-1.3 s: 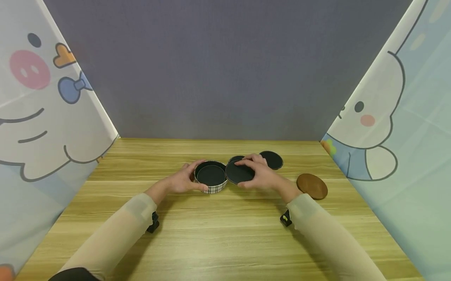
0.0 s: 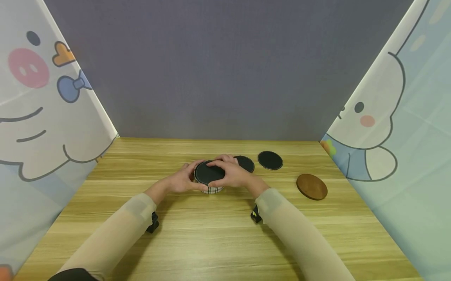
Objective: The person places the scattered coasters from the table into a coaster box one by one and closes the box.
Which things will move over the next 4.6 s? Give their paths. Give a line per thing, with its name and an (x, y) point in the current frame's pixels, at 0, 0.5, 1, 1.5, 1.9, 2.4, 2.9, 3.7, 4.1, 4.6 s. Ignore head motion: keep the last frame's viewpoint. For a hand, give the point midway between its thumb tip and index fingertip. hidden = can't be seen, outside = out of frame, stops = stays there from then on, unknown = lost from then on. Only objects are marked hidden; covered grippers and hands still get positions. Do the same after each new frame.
round black coaster: (245, 164) (245, 164) (245, 164) (245, 164) (241, 165) (241, 165) (244, 174) (248, 183) stops
right hand: (206, 177) (205, 177) (206, 177) (215, 171) (235, 166) (242, 171) (245, 180) (247, 191) stops

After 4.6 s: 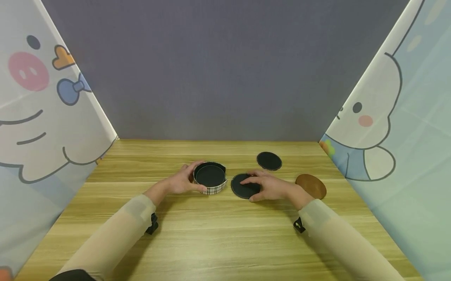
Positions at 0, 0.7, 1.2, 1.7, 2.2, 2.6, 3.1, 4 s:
round black coaster: (245, 186) (246, 188) (248, 182) (242, 176) (229, 174) (218, 173) (211, 173) (210, 174)
right hand: (246, 195) (245, 194) (246, 188) (239, 181) (226, 179) (215, 178) (207, 178) (208, 180)

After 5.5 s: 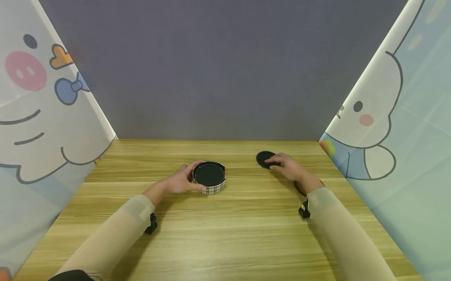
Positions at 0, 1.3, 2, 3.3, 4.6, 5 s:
round black coaster: (268, 160) (266, 166) (259, 178) (257, 182) (249, 176) (241, 173)
right hand: (268, 166) (267, 173) (259, 187) (254, 188) (246, 181) (237, 178)

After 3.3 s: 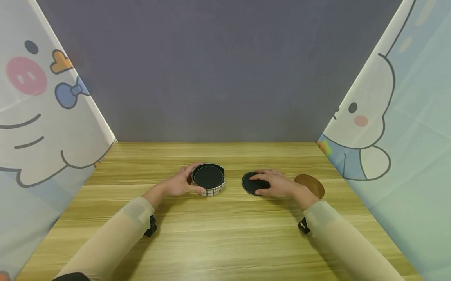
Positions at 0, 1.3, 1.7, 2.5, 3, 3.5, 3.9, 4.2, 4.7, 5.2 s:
round black coaster: (256, 183) (247, 177) (239, 174) (216, 174) (209, 175) stops
right hand: (253, 189) (245, 182) (236, 179) (212, 179) (205, 180) (206, 181) (206, 181) (211, 179) (244, 182) (287, 185)

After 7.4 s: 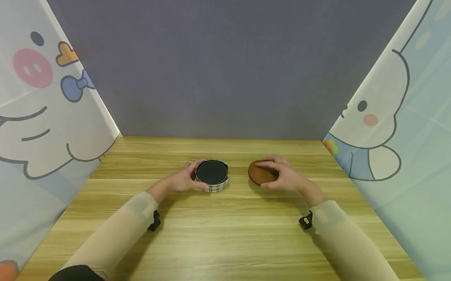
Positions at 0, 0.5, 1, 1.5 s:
round brown wooden coaster: (263, 173) (234, 168) (213, 170) (211, 171)
right hand: (260, 177) (229, 173) (207, 176) (206, 175)

